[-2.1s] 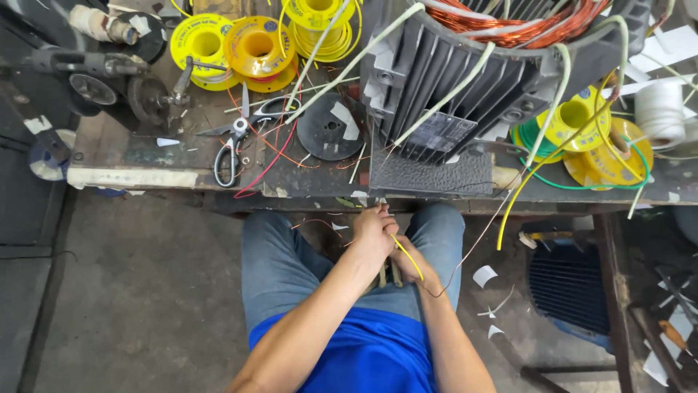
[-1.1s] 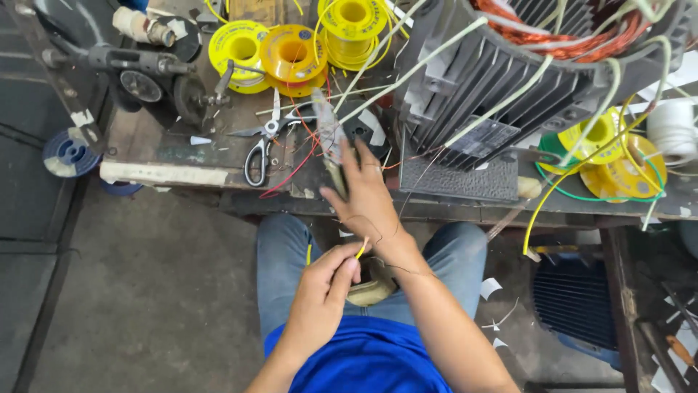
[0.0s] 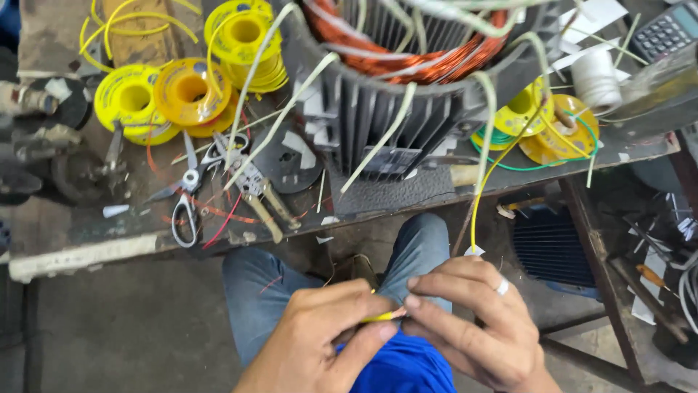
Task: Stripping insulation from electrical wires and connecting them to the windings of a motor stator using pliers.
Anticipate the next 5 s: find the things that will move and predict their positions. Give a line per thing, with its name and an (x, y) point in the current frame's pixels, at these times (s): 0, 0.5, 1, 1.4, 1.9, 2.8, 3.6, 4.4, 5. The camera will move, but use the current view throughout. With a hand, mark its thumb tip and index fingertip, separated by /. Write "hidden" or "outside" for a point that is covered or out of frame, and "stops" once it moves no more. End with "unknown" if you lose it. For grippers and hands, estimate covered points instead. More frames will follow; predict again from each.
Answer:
short yellow insulated wire: (377, 318) (324, 263) (328, 270) (337, 244) (347, 212) (449, 235) (475, 245) (470, 246) (371, 283)
white-sleeved copper stator lead: (485, 158) (485, 158) (485, 158) (472, 156) (482, 156) (486, 154) (495, 138) stops
left hand: (393, 321)/(401, 323) (441, 297)/(434, 280) (402, 293)/(406, 285) (410, 228)/(433, 223) (474, 209)/(475, 199) (475, 202)/(479, 191) (514, 193)/(505, 180) (509, 183)/(499, 179) (508, 185)/(499, 180)
right hand: (404, 328)/(410, 298) (457, 294)/(451, 286) (518, 273)/(490, 268) (465, 226)/(458, 194) (480, 240)/(471, 219) (478, 231)/(475, 215) (504, 206)/(504, 192) (507, 210)/(500, 197) (497, 207)/(493, 196)

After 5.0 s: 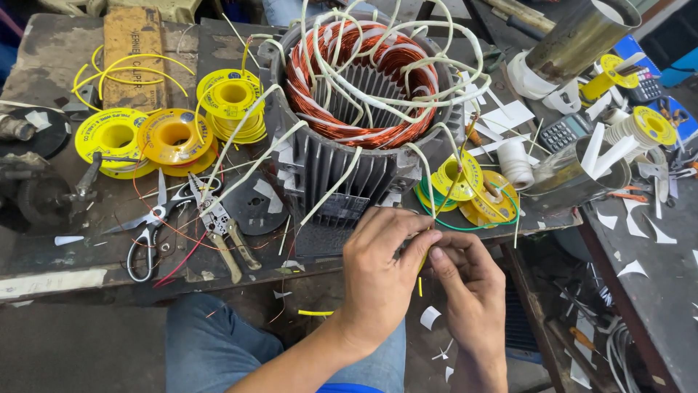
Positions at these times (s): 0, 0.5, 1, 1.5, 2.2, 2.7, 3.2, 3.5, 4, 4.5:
short yellow insulated wire: (327, 313) (387, 312) (384, 317) (380, 327) (454, 314) (495, 284) (523, 231) (527, 240) (537, 220) (552, 243)
white-sleeved copper stator lead: (430, 190) (428, 190) (427, 189) (424, 196) (408, 157) (429, 148) (451, 138) (450, 137) (447, 132) (445, 130)
left hand: (438, 229)/(431, 225) (443, 233)/(436, 232) (443, 235)/(432, 235) (433, 234)/(434, 238) (453, 221)/(461, 211) (471, 199)/(462, 201) (450, 194)/(462, 196) (459, 196)/(468, 195) (471, 185)/(478, 183) (505, 194)/(505, 194)
right hand: (436, 251)/(433, 243) (437, 258)/(430, 250) (430, 248)/(426, 235) (424, 254)/(421, 245) (444, 251)/(443, 242) (494, 229)/(499, 210) (608, 208)/(593, 179) (555, 228)/(551, 211) (449, 246)/(479, 216) (503, 191)/(503, 177)

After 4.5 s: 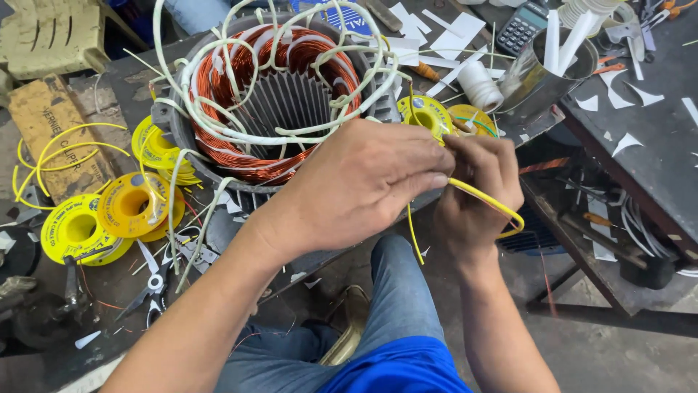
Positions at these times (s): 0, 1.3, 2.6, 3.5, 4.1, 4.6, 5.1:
short yellow insulated wire: (507, 212) (484, 221) (513, 185) (468, 169) (512, 192) (510, 209) (496, 181)
left hand: (448, 178)/(450, 174) (427, 192)/(411, 189) (458, 164)/(445, 170) (459, 158)/(437, 168) (452, 168)/(437, 173) (451, 175)/(420, 180) (439, 166)/(424, 170)
right hand: (456, 154)/(451, 139) (462, 156)/(446, 160) (477, 258)/(488, 213) (459, 165)/(468, 157) (490, 150)/(460, 144) (445, 188)/(434, 194) (474, 121)/(467, 119)

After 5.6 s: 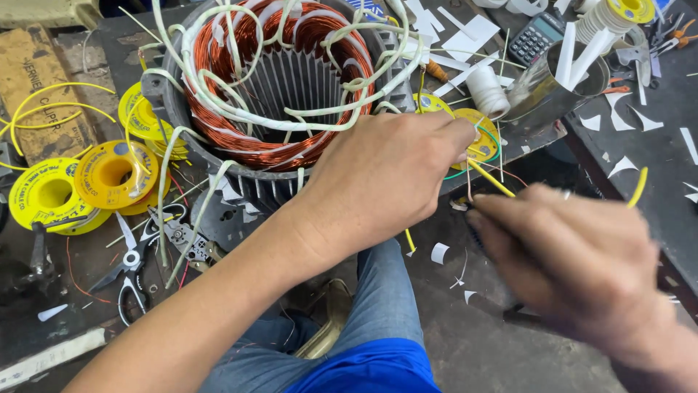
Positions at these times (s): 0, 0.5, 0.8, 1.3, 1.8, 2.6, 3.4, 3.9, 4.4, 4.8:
short yellow insulated wire: (507, 192) (527, 211) (472, 204) (445, 248) (449, 287) (413, 267) (424, 304) (380, 266) (373, 320) (321, 320)
white-sleeved copper stator lead: (389, 108) (395, 103) (395, 107) (404, 172) (391, 190) (387, 188) (386, 194) (375, 195) (369, 194) (366, 193)
left hand: (445, 158)/(446, 158) (464, 159)/(454, 161) (453, 176)/(442, 174) (426, 242)/(410, 210) (396, 263)/(405, 266) (388, 304)/(393, 294) (338, 273)/(351, 247) (387, 279)/(377, 266) (377, 266)/(402, 272) (363, 269)/(382, 276)
right hand: (479, 217)/(482, 202) (444, 233)/(440, 204) (470, 217)/(466, 181) (447, 221)/(439, 203) (433, 241)/(419, 236) (412, 287)/(394, 274) (437, 324)/(402, 299) (384, 305)/(371, 279) (350, 272)/(327, 263) (400, 255)/(389, 249)

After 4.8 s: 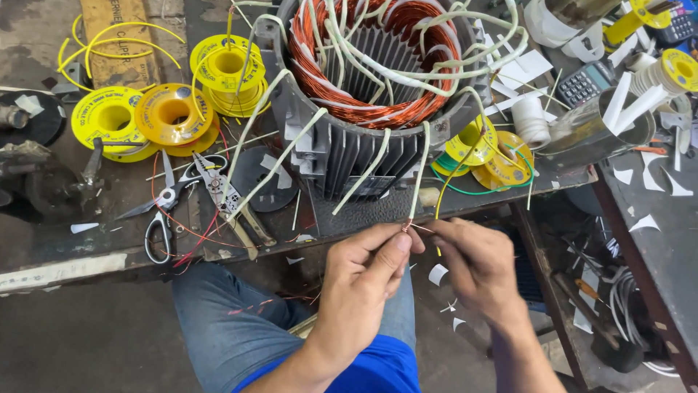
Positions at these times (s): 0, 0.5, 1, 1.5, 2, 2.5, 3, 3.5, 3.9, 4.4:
short yellow insulated wire: (363, 272) (312, 261) (328, 259) (398, 290) (356, 276) (316, 262) (311, 250) (307, 237) (303, 227) (281, 265)
white-sleeved copper stator lead: (421, 172) (424, 172) (425, 166) (425, 169) (422, 168) (424, 169) (426, 170) (410, 168) (408, 165) hidden
left hand: (408, 238)/(422, 250) (402, 230)/(418, 229) (411, 234)/(430, 236) (421, 235)/(448, 233) (409, 230)/(421, 252) (395, 240)/(398, 259) (422, 235)/(443, 252) (395, 232)/(407, 240) (386, 227)/(403, 232) (374, 237)/(372, 255)
right hand: (436, 239)/(427, 231) (433, 286)/(426, 272) (496, 277)/(483, 231) (409, 274)/(367, 213) (446, 246)/(438, 244) (365, 204)/(389, 211) (516, 210)/(515, 190) (384, 236)/(370, 230) (439, 258)/(436, 246) (322, 200)/(343, 194)

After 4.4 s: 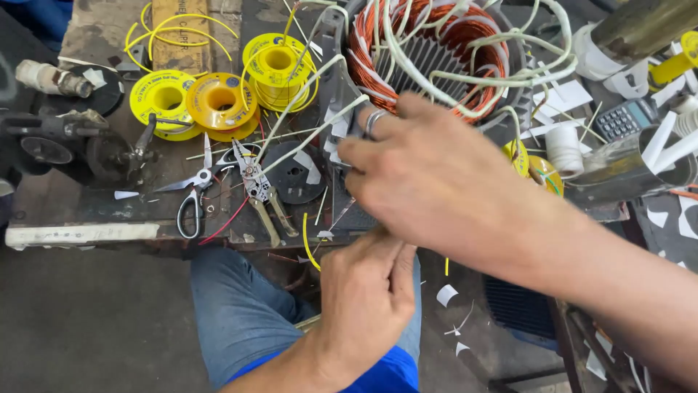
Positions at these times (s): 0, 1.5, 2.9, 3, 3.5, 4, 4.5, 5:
short yellow insulated wire: (312, 255) (296, 253) (308, 230) (300, 235) (332, 234) (323, 233) (313, 231) (316, 240)
left hand: (404, 241)/(400, 258) (395, 245)/(403, 251) (384, 238)/(408, 237) (390, 229)/(395, 235) (402, 232)/(420, 244) (398, 227)/(414, 227) (404, 232)/(417, 228) (404, 237)/(408, 245)
right hand: (360, 198)/(380, 195) (347, 189)/(369, 189) (386, 209)/(403, 206) (326, 183)/(365, 187) (539, 194)/(536, 179) (392, 223)/(389, 226) (431, 257)/(436, 241) (343, 209)/(347, 171)

